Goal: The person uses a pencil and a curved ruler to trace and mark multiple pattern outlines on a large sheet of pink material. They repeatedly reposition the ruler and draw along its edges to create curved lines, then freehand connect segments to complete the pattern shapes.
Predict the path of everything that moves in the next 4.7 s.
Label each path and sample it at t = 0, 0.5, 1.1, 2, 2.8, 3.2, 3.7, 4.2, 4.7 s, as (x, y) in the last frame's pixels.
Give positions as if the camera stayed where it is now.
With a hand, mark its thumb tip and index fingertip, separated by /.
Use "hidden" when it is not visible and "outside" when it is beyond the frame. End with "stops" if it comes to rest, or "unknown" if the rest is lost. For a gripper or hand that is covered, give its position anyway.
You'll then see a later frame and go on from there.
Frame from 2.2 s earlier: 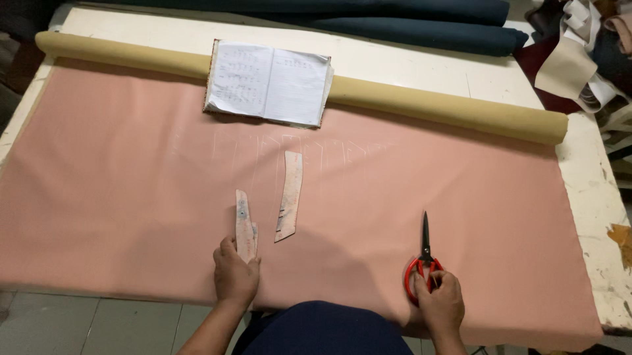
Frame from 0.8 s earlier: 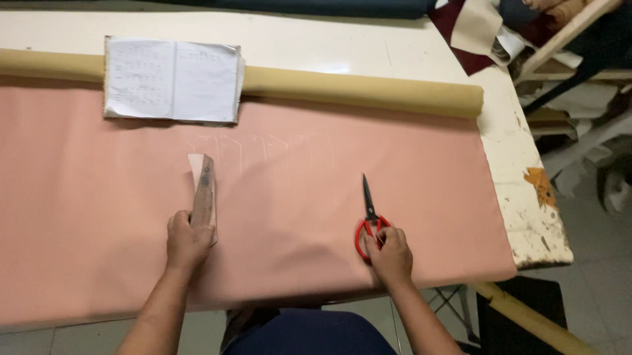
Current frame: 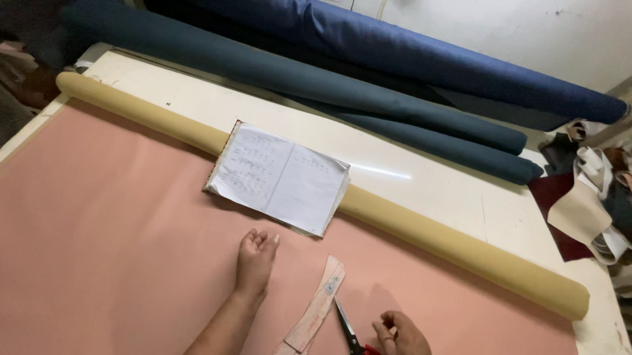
red-handled scissors: (354, 343) (339, 322) (342, 336) outside outside outside (277, 336) (219, 353) (219, 353)
roll of pink material with tan backing: (352, 201) (353, 195) (425, 194) stops
tapered curved template with two blue dots: (319, 306) (319, 306) (319, 306) (319, 306) (296, 305) (277, 308) (277, 308) (277, 308) (272, 303)
left hand: (274, 236)/(259, 228) (274, 191)/(262, 193) (276, 202)/(274, 195) (276, 202)/(273, 203) (291, 344)/(271, 320) outside outside outside outside/(239, 347)
right hand: (375, 323)/(383, 315) (379, 255)/(387, 247) (378, 198)/(393, 178) outside outside outside outside/(302, 345) outside outside

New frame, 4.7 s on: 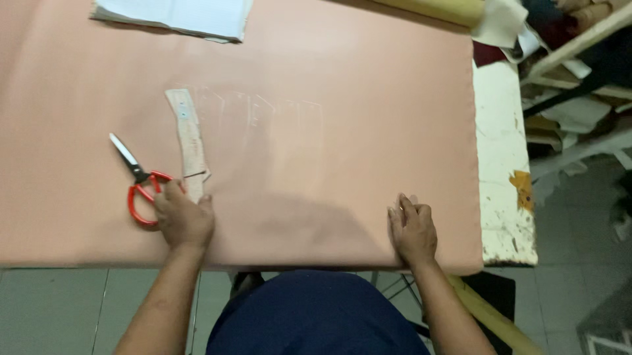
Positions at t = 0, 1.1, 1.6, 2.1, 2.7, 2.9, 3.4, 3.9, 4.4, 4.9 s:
tapered curved template with two blue dots: (190, 134) (190, 132) (247, 142) (241, 132) (287, 150) (329, 141) (341, 163) (336, 149) (339, 177) (336, 163)
straight cardboard template strip: (195, 187) (208, 178) (211, 157) (212, 154) (200, 169) stops
thin marking pencil: hidden (369, 203) (306, 188) (239, 188) (315, 170) (355, 166) (354, 182) (358, 175) (345, 199) (350, 181)
left hand: (208, 200)/(176, 184) (222, 186)/(202, 167) (245, 187)/(242, 167) (224, 166)/(203, 142) (275, 207)/(268, 177) (269, 207)/(263, 179) (306, 224)/(306, 201) (301, 208)/(299, 195) (308, 207)/(318, 187) (309, 195)/(315, 181)
right hand: (390, 212)/(403, 197) (371, 206)/(366, 196) (298, 191)/(300, 182) (240, 194)/(234, 170) (301, 179)/(316, 172) (342, 163)/(344, 166) (340, 186)/(346, 179) (343, 176)/(343, 173) (334, 212)/(340, 195) (334, 183)/(334, 179)

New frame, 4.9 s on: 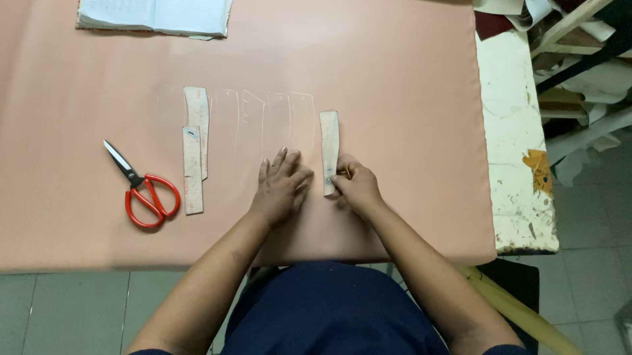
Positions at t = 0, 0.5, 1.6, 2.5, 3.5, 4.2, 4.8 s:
tapered curved template with two blue dots: (330, 154) (326, 152) (326, 152) (327, 153) (327, 153) (328, 147) (331, 138)
thin marking pencil: (348, 172) (342, 182) (341, 184) (340, 184) (340, 183) (341, 152) (318, 164)
left hand: (306, 189)/(312, 175) (306, 183)/(320, 169) (306, 180)/(322, 171) (319, 198)/(318, 172) (309, 183)/(312, 164) (333, 192)/(325, 164) (335, 195)/(327, 169)
right hand: (331, 175)/(332, 171) (329, 188)/(334, 169) (330, 189)/(333, 171) (330, 189)/(333, 172) (329, 190)/(332, 172) (336, 137)/(337, 136) (314, 156)/(318, 158)

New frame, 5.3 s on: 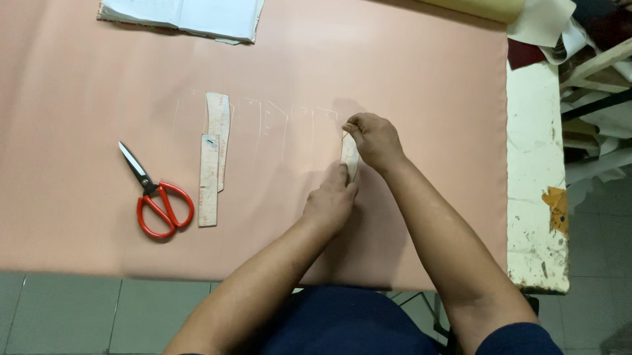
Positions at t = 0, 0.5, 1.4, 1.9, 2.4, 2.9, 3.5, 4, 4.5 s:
tapered curved template with two blue dots: (350, 160) (350, 162) (347, 172) (347, 173) (348, 166) (346, 172) (345, 172) (338, 159) (368, 224)
thin marking pencil: (346, 131) (353, 126) (353, 212) (339, 216) (343, 177) (351, 191) (349, 200) (395, 209) hidden
left hand: (347, 199)/(352, 191) (344, 198)/(350, 186) (334, 206)/(342, 178) (334, 195)/(342, 175) (327, 177)/(340, 172) (333, 182)/(340, 178) (334, 183)/(340, 175) (326, 189)/(321, 165) (350, 191)/(354, 192)
right hand: (340, 121)/(346, 122) (350, 118)/(353, 119) (353, 211)/(355, 210) (340, 219)/(342, 216) (344, 181)/(345, 177) (353, 191)/(355, 189) (349, 202)/(352, 199) (401, 203)/(391, 201) (377, 224)/(373, 224)

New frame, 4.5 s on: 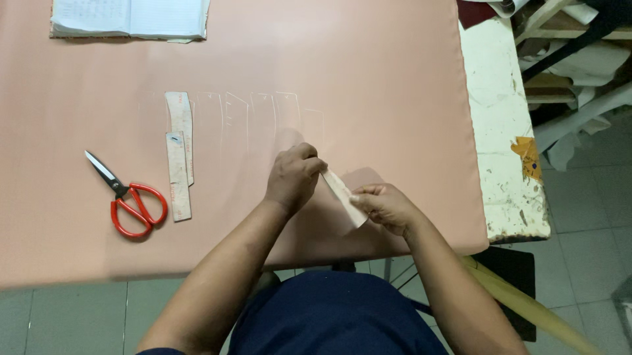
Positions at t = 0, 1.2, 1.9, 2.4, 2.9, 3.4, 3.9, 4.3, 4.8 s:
tapered curved template with two blue dots: (343, 197) (335, 156) (334, 157) (335, 157) (337, 155) (337, 145) (338, 150) stops
thin marking pencil: hidden (356, 176) (356, 179) (357, 179) (352, 154) (327, 169) (334, 112) (334, 109) (346, 115)
left hand: (320, 168)/(324, 168) (307, 180)/(327, 174) (309, 182)/(327, 172) (313, 185)/(327, 173) (339, 190)/(333, 179) (349, 205)/(348, 197) (342, 184)/(345, 161) (340, 184)/(342, 172) (337, 179)/(338, 165)
right hand: (352, 197)/(350, 198) (345, 186)/(348, 166) (345, 187)/(347, 166) (345, 187)/(346, 167) (352, 148)/(348, 149) (325, 160)/(327, 161) (329, 103)/(330, 102) (328, 101)/(331, 99) (341, 108)/(343, 108)

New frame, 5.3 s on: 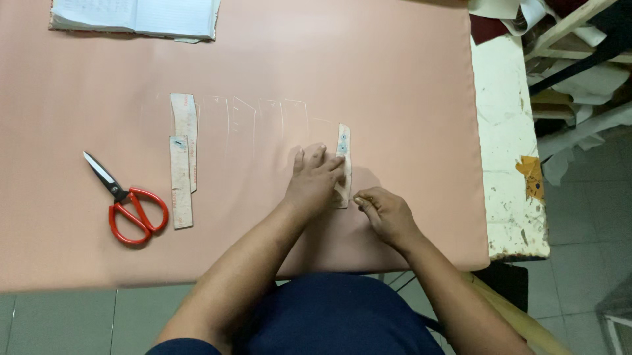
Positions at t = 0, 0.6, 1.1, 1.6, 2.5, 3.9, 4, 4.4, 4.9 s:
tapered curved template with two blue dots: (344, 167) (343, 167) (343, 165) (344, 167) (343, 167) (394, 144) (382, 158) (369, 163) (363, 165)
thin marking pencil: (357, 202) (339, 207) (344, 176) (354, 146) (357, 128) (388, 170) (372, 200) hidden hidden
left hand: (336, 187)/(346, 165) (330, 198)/(338, 178) (335, 184)/(336, 177) (334, 193)/(339, 172) (333, 196)/(339, 173) (335, 189)/(334, 161) (338, 188)/(337, 159) (336, 187)/(337, 160) (341, 201)/(351, 184)
right hand: (357, 201)/(357, 197) (340, 212)/(337, 207) (343, 181)/(343, 175) (357, 144)/(353, 141) (357, 126)/(355, 125) (386, 172)/(389, 167) (370, 200)/(371, 194) (368, 193)/(379, 160) (366, 197)/(375, 162)

